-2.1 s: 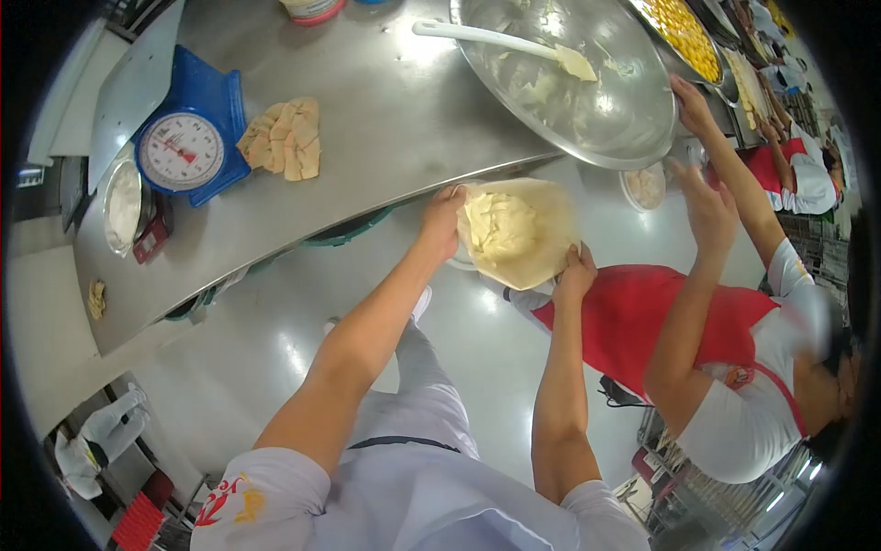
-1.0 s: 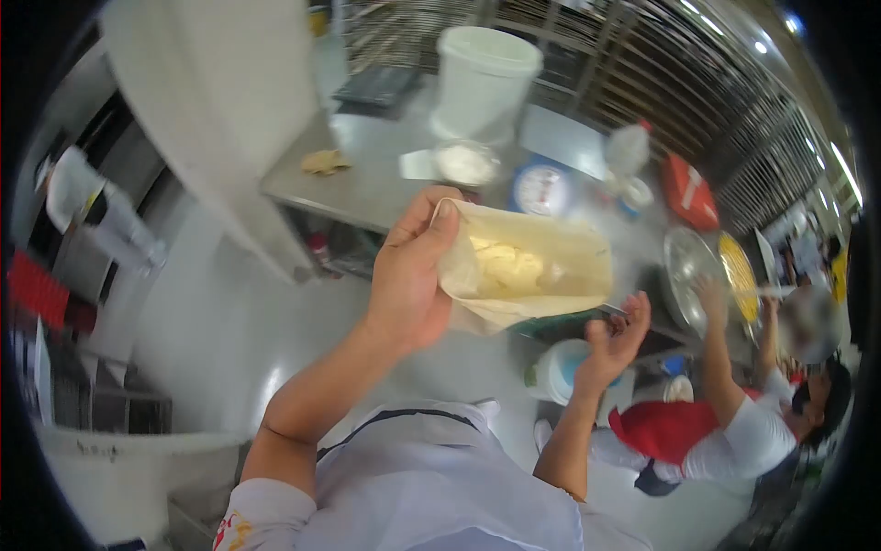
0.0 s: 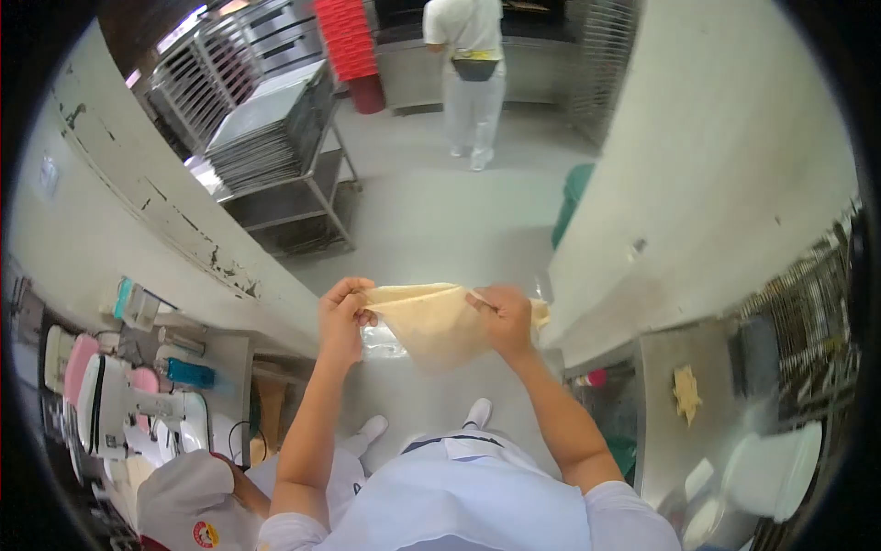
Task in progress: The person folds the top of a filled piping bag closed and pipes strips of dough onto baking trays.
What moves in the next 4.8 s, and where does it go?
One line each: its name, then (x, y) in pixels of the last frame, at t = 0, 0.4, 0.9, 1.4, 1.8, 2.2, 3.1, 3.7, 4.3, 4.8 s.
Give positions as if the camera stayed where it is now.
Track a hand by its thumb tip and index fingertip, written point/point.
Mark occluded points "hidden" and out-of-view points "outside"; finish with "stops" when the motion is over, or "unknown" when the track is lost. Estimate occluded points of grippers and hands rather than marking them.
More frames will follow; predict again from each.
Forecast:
cream cloth piping bag: (435, 321) (407, 200) (404, 113) (392, 75) (358, 72) (364, 88) (518, 221) (532, 483) outside (426, 540)
left hand: (365, 297)/(372, 284) (393, 232)/(373, 205) (391, 110)/(383, 112) (401, 75)/(388, 73) (368, 72)/(354, 70) (361, 88)/(350, 92) (512, 237)/(525, 253) (523, 494)/(536, 506) outside outside/(461, 550)
right hand: (472, 299)/(474, 296) (422, 171)/(421, 168) (420, 93)/(419, 92) (389, 64)/(381, 63) (365, 56)/(362, 52) (356, 80)/(354, 77) (512, 228)/(516, 241) (512, 476)/(540, 516) outside (454, 527)/(478, 535)

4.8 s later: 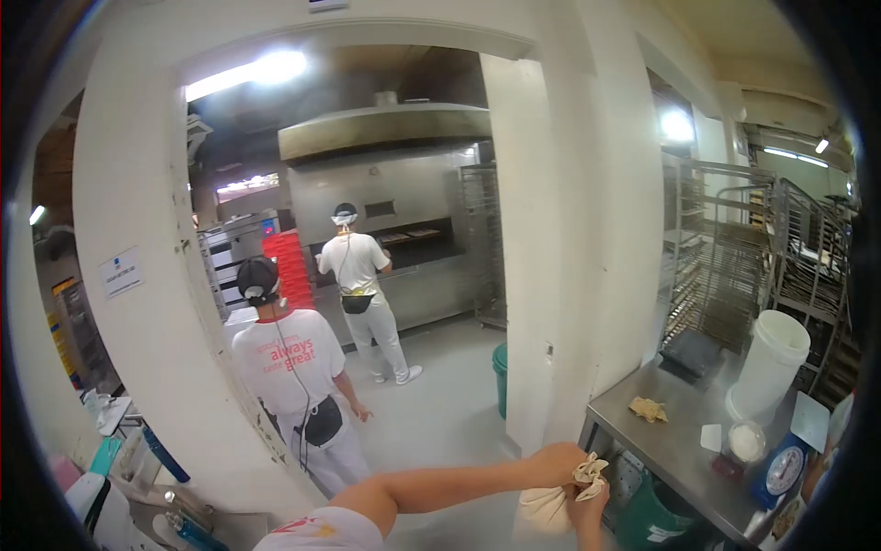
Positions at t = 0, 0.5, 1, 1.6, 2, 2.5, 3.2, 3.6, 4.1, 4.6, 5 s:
cream cloth piping bag: (553, 501) (511, 497) (424, 367) (402, 298) (363, 301) (343, 296) (309, 282) (279, 277) (256, 293) (248, 309) (246, 312)
left hand: (580, 487)/(576, 475) (538, 458)/(546, 429) (410, 414)/(429, 423) (368, 296)/(378, 293) (355, 290)/(349, 290) (323, 281)/(323, 280) (296, 258)/(293, 260) (285, 266)/(277, 270) (248, 284)/(244, 291) (237, 316)/(236, 319) (236, 323)/(235, 317)
right hand: (562, 486)/(577, 472) (513, 454)/(521, 442) (434, 349)/(436, 351) (454, 285)/(451, 287) (402, 297)/(400, 297) (361, 307)/(359, 307) (317, 301)/(314, 301) (299, 292)/(296, 289) (266, 291)/(264, 288) (251, 289)/(249, 289) (247, 291)/(245, 290)

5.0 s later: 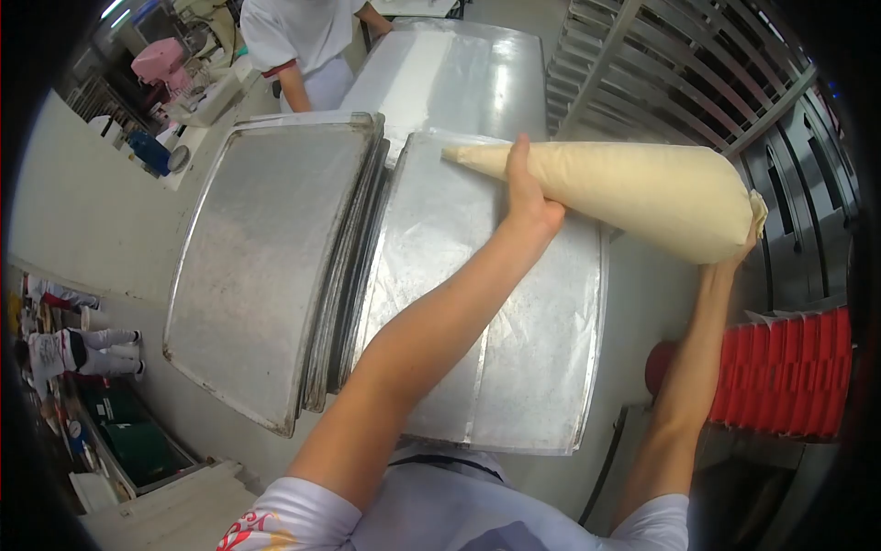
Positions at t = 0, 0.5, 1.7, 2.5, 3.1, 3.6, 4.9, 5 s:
cream cloth piping bag: (630, 193) (628, 187) (636, 208) (654, 218) (654, 240) (647, 252) (647, 277) (636, 280)
left hand: (520, 142)/(566, 133) (502, 148)/(538, 136) (522, 178)/(541, 156) unknown
right hand: (743, 202)/(745, 194) (741, 195)/(738, 179) (753, 205)/(756, 193) (745, 231)/(761, 222) (750, 230)/(755, 218) (721, 287)/(733, 277) (768, 301)/(771, 290) (762, 288)/(762, 275)

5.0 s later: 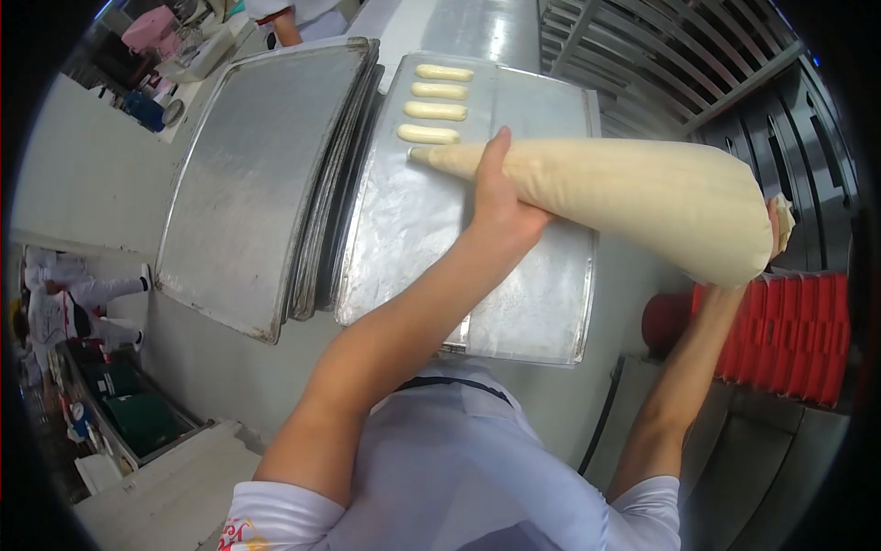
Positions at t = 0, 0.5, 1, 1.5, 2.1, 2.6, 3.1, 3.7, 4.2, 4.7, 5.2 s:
cream cloth piping bag: (630, 197) (647, 206) (628, 225) (651, 248) (624, 263) (644, 280) (616, 310) (631, 316) (615, 344) (615, 351) (669, 336)
right hand: (759, 212)/(758, 200) (760, 208)/(765, 195) (766, 230)/(760, 221) (776, 252)/(781, 234) (759, 256)/(762, 238) (764, 282)/(776, 270) (755, 326)/(755, 312) (770, 312)/(757, 310) (769, 338)/(756, 351) (768, 334)/(756, 355) (733, 340)/(725, 326)

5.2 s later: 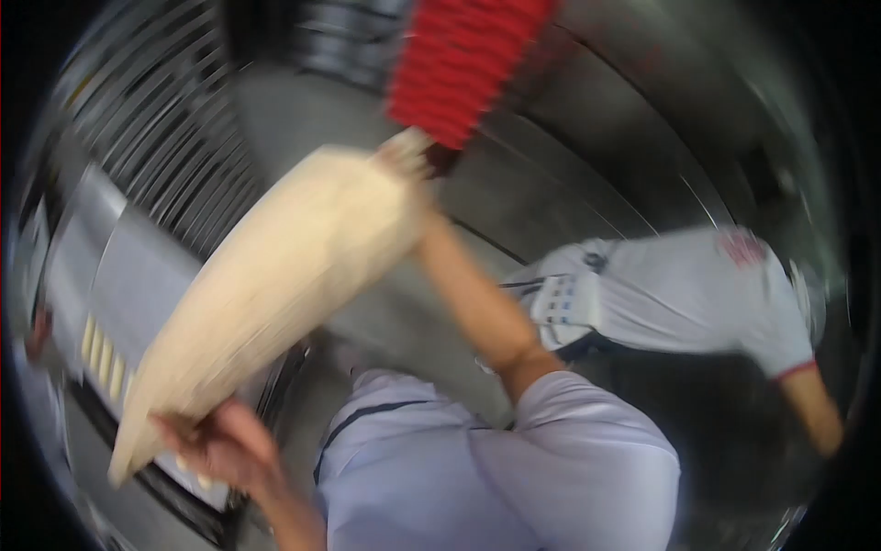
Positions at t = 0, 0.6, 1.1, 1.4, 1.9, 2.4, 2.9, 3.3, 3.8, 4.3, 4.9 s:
cream cloth piping bag: (268, 287) (271, 300) (277, 373) (336, 466) (422, 550) outside outside outside outside hidden hidden
left hand: (150, 425)/(151, 376) (162, 365)/(129, 317) (265, 483)/(158, 405) outside/(249, 519) outside outside outside outside outside (293, 505)/(209, 455) outside
right hand: (374, 148)/(348, 160) (344, 242)/(320, 233) (349, 316)/(326, 301) (392, 402)/(373, 378) (465, 479)/(454, 456) unknown

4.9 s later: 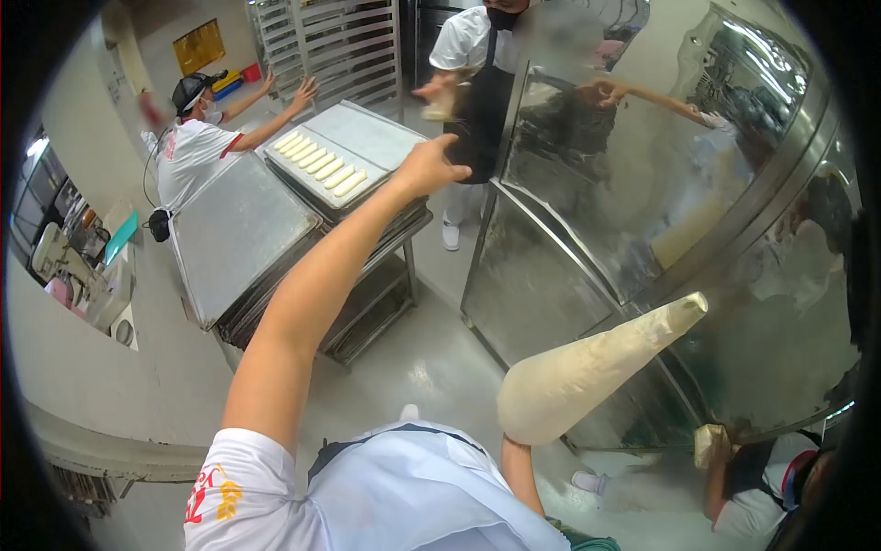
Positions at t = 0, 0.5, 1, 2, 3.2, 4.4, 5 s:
left hand: (468, 173)/(453, 140) (512, 329)/(515, 291) (428, 407)/(425, 390) (410, 423)/(410, 407) (405, 431)/(405, 414) (434, 428)/(434, 410) (598, 439)/(602, 362)

